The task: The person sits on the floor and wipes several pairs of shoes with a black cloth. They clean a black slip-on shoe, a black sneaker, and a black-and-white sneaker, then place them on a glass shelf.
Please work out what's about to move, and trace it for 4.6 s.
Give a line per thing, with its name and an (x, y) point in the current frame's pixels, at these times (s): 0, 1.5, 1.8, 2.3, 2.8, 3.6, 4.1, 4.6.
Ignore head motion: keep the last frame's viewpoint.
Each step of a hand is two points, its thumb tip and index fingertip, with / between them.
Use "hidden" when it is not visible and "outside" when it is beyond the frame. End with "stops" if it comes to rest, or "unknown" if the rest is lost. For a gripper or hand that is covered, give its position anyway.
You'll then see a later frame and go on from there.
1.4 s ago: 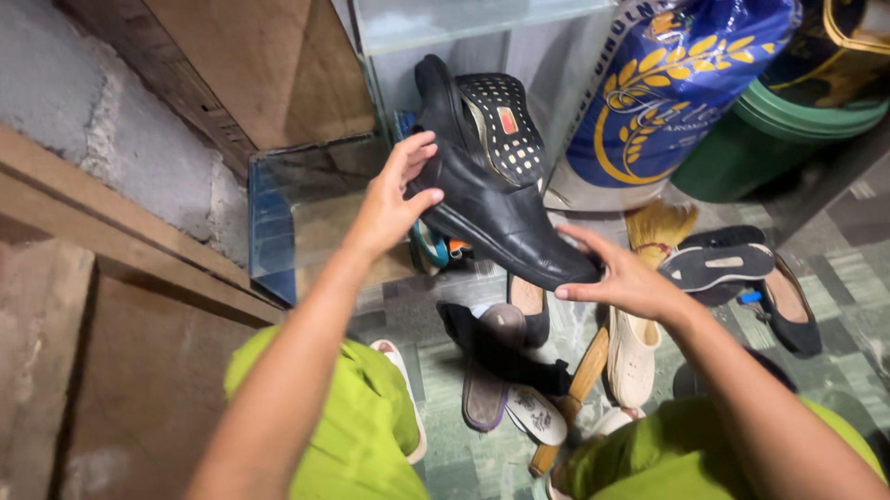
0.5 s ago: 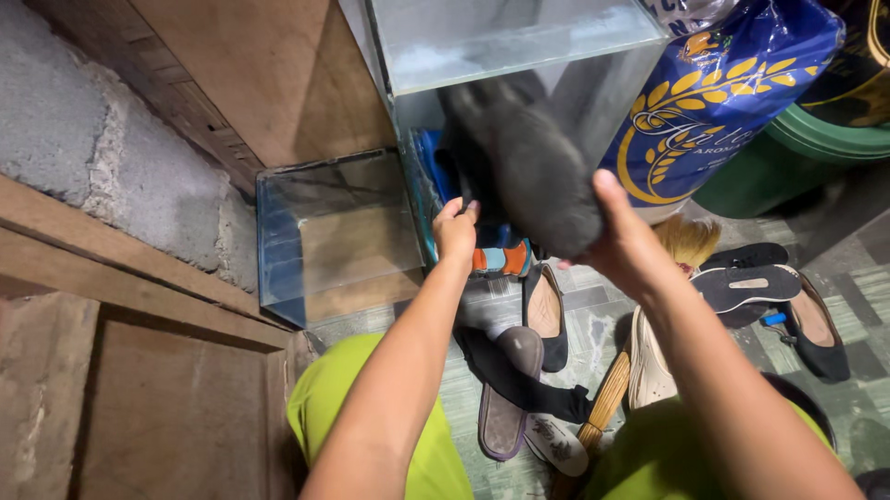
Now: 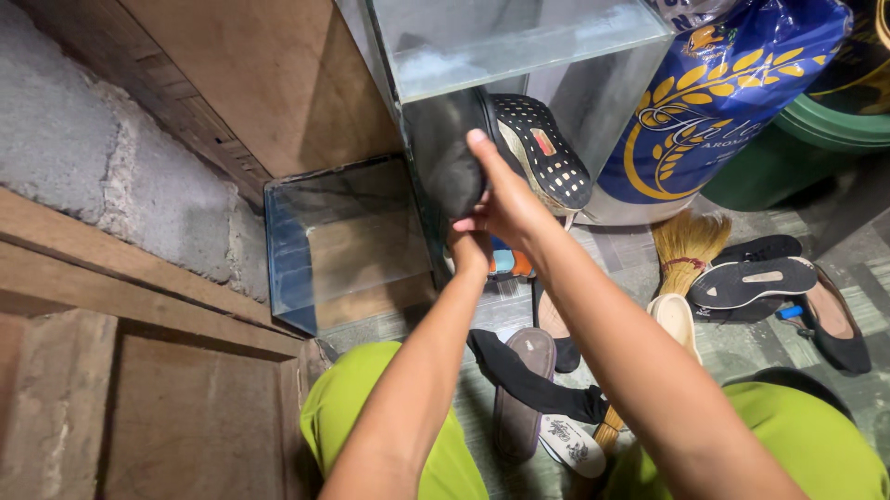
black leather slip-on shoe: (445, 153) (439, 133) (437, 133) (454, 119) (451, 124) (424, 131) (437, 128) (491, 121)
black leather slip-on shoe: hidden (484, 137) (480, 135) (508, 154) (522, 152) (498, 144) (500, 146) (565, 134)
left hand: (475, 212)/(479, 204) (482, 194)/(435, 149) (489, 194)/(453, 142) (481, 137)/(427, 95) (475, 156)/(458, 109) (469, 148)/(459, 106) (454, 134)/(450, 97) (488, 143)/(500, 97)
right hand: (478, 132)/(453, 155) (483, 199)/(496, 151) (485, 203)/(485, 161) (524, 209)/(517, 145) (535, 197)/(557, 139) (507, 220)/(504, 157) (508, 222)/(514, 163) (564, 194)/(567, 136)

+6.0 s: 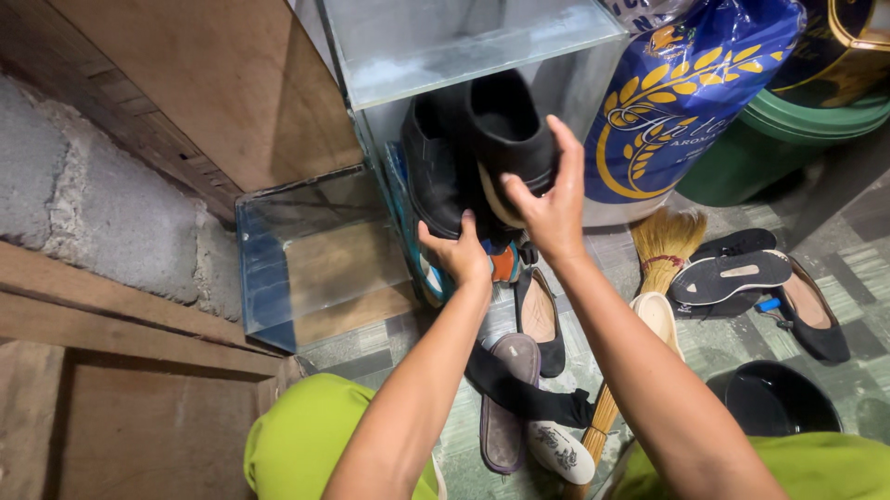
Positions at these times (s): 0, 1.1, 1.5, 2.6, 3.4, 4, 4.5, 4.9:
black leather slip-on shoe: (437, 169) (427, 156) (427, 156) (428, 180) (433, 156) (472, 145) (489, 216) (490, 217)
black leather slip-on shoe: hidden (548, 188) (482, 172) (472, 141) (523, 141) (527, 132) (480, 130) (480, 130)
left hand: (468, 211)/(419, 222) (420, 238)/(410, 222) (432, 245)/(454, 238) (452, 226)/(425, 228) (435, 187)/(439, 192) (458, 178)/(461, 179) (405, 259)/(444, 242) (344, 242)/(421, 269)

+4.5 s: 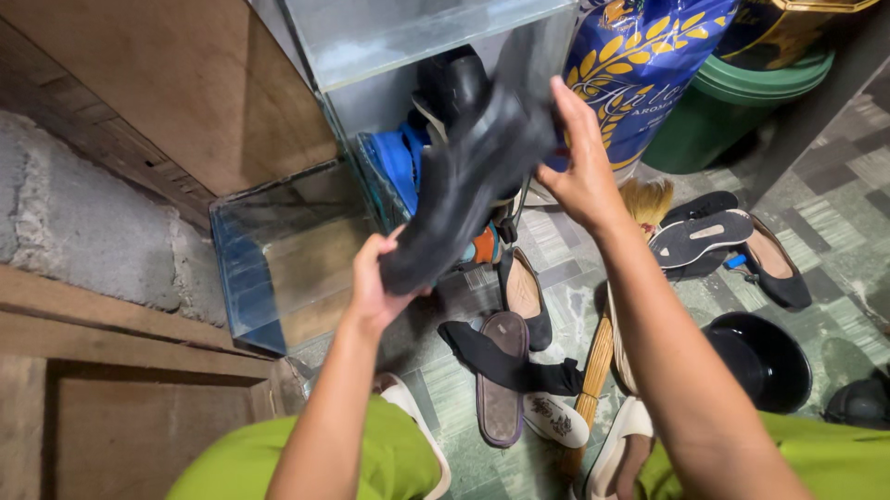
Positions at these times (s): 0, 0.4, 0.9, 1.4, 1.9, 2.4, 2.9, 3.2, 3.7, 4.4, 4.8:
black leather slip-on shoe: (466, 187) (468, 189) (526, 109) (504, 65) (511, 70) (508, 79) (515, 65) (505, 81) (499, 88) stops
black cloth: (506, 369) (506, 369) (506, 369) (506, 369) (506, 369) (506, 369) (506, 369) (506, 369) (506, 369) (492, 346) (501, 350)
left hand: (388, 239)/(425, 221) (327, 227)/(405, 248) (383, 210)/(440, 214) (394, 210)/(444, 215) (410, 209)/(450, 214) (422, 216)/(451, 218) (463, 212)/(484, 215) (448, 215)/(468, 216) (449, 214)/(457, 214) (448, 285)/(451, 288) (479, 297)/(475, 309)
right hand: (537, 167)/(555, 81) (563, 198)/(567, 150) (594, 125)/(591, 125) (550, 52)/(536, 61) (492, 92)/(564, 62) (486, 108)/(566, 80) (478, 91)/(574, 62) (479, 115)/(579, 83) (499, 153)/(585, 111) (526, 372)/(530, 356) (546, 358)/(545, 344)

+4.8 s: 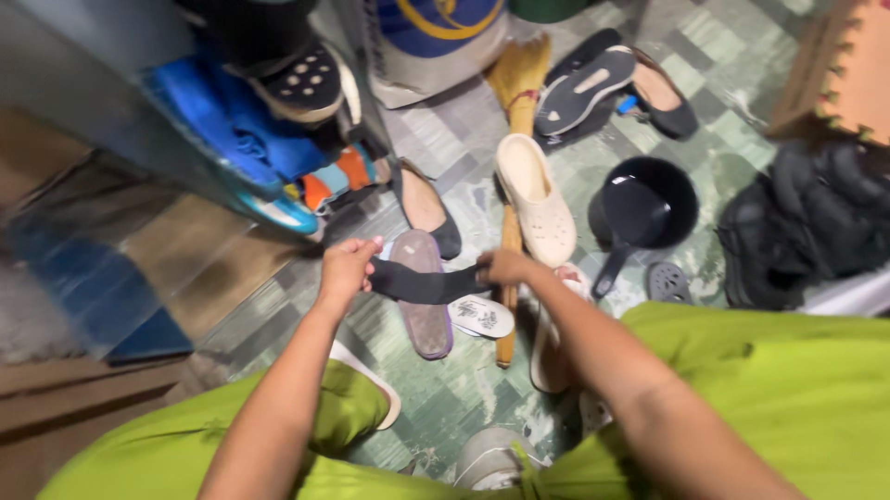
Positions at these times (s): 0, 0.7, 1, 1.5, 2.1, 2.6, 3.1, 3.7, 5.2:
black cloth: (428, 285) (445, 295) stops
black sneaker with white sole: (585, 90) (585, 90) (585, 90) (585, 90) (585, 90) (634, 80) (562, 79) (521, 122) (411, 274)
black sneaker with white sole: (581, 56) (581, 56) (581, 56) (581, 56) (581, 56) (581, 56) (581, 56) (619, 68) (533, 125)
left hand: (378, 241)/(379, 255) (487, 226)/(477, 219) (561, 186)/(551, 180) (678, 108)/(670, 105) (563, 128)/(559, 126) (575, 111)/(560, 93) (563, 100)/(566, 117) (517, 144)/(513, 137) (406, 280)/(400, 279)
right hand: (479, 278)/(478, 264) (609, 168)/(607, 153) (797, 99)/(793, 83) (765, 164)/(754, 156) (606, 128)/(602, 135) (605, 98)/(613, 103) (579, 89)/(578, 89) (602, 107)/(601, 90) (547, 101)/(539, 99)

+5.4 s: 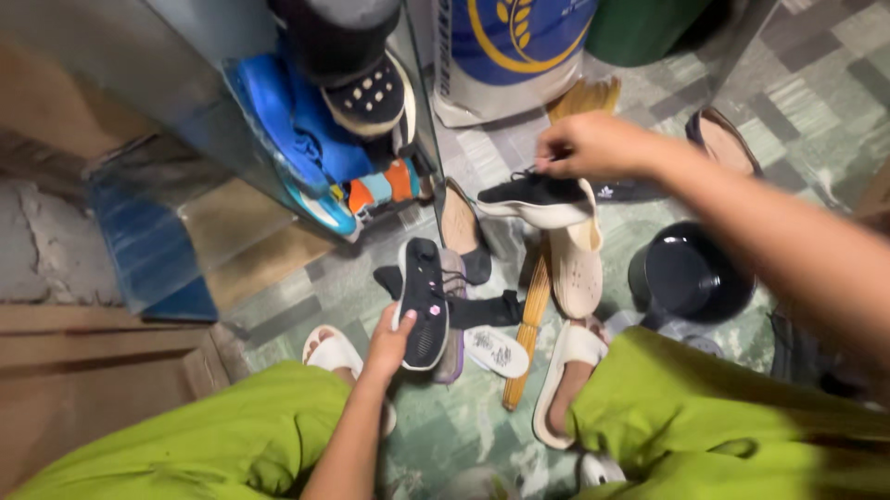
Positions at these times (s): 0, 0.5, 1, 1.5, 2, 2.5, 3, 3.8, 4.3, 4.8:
black cloth: (462, 311) (455, 298) (457, 300) (478, 271) (519, 257) (527, 266) (517, 274) (477, 246) (449, 279) (452, 283)
black sneaker with white sole: (423, 304) (411, 316) (396, 345) (396, 345) (396, 338) (402, 362) (415, 347) (389, 305) (363, 319) (346, 302)
black sneaker with white sole: (537, 199) (482, 249) stops
left hand: (412, 311)/(404, 300) (405, 329)/(399, 318) (423, 318)/(402, 282) (415, 261)/(428, 255) (391, 285)/(391, 272) (402, 346)/(400, 342) (407, 322)/(399, 320) (297, 294)/(296, 276) (342, 278)/(340, 255) (282, 246)/(325, 226)
right hand: (552, 173)/(546, 164) (473, 311)/(474, 281) (463, 286)/(463, 291) (488, 293)/(491, 290) (511, 281)/(508, 262) (524, 276)/(533, 269) (486, 260)/(486, 240) (421, 291)/(431, 261) (380, 326)/(404, 290) (384, 329)/(409, 291)

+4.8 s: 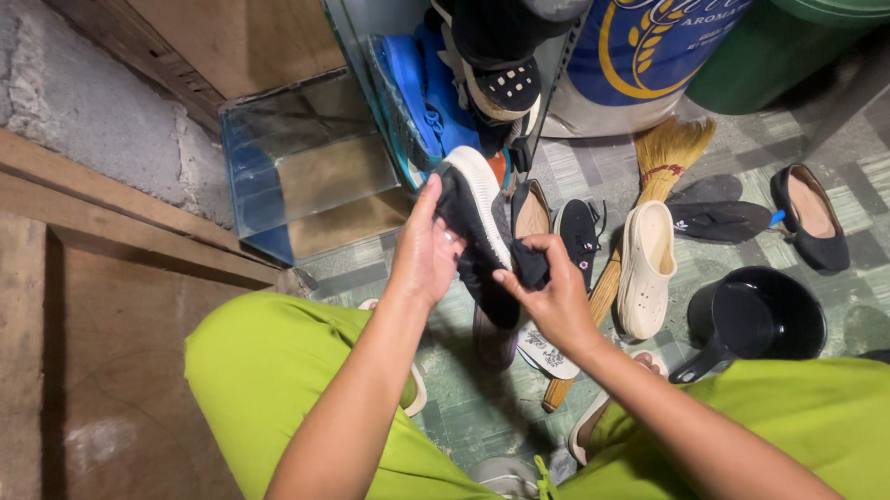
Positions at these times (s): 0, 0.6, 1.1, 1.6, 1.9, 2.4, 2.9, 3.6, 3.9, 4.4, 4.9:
black cloth: (530, 264) (606, 261) (534, 240) (580, 243) (538, 269) (655, 305) (552, 292) (524, 236) (573, 258) (506, 265) (578, 262)
black sneaker with white sole: (480, 239) (516, 241) (510, 238) (524, 228) (486, 207) (529, 242) (487, 219) (509, 292) (513, 282) (481, 297) (484, 291)
left hand: (434, 180)/(461, 176) (469, 212)/(507, 220) (477, 210)/(512, 222) (456, 209)/(503, 214) (412, 186)/(455, 186) (470, 202)/(508, 211) (436, 196)/(463, 201) (483, 231)/(516, 238) (487, 229)/(497, 268) (458, 215)/(462, 265) (434, 209)/(433, 265)
right hand: (498, 273)/(526, 245) (544, 233)/(527, 201) (549, 219)/(523, 183) (591, 189)/(569, 147) (562, 266)/(530, 239) (537, 246)/(510, 219) (597, 278)/(561, 264) (550, 264)/(530, 234) (604, 245)/(580, 217) (512, 324)/(491, 305) (540, 290)/(517, 276)

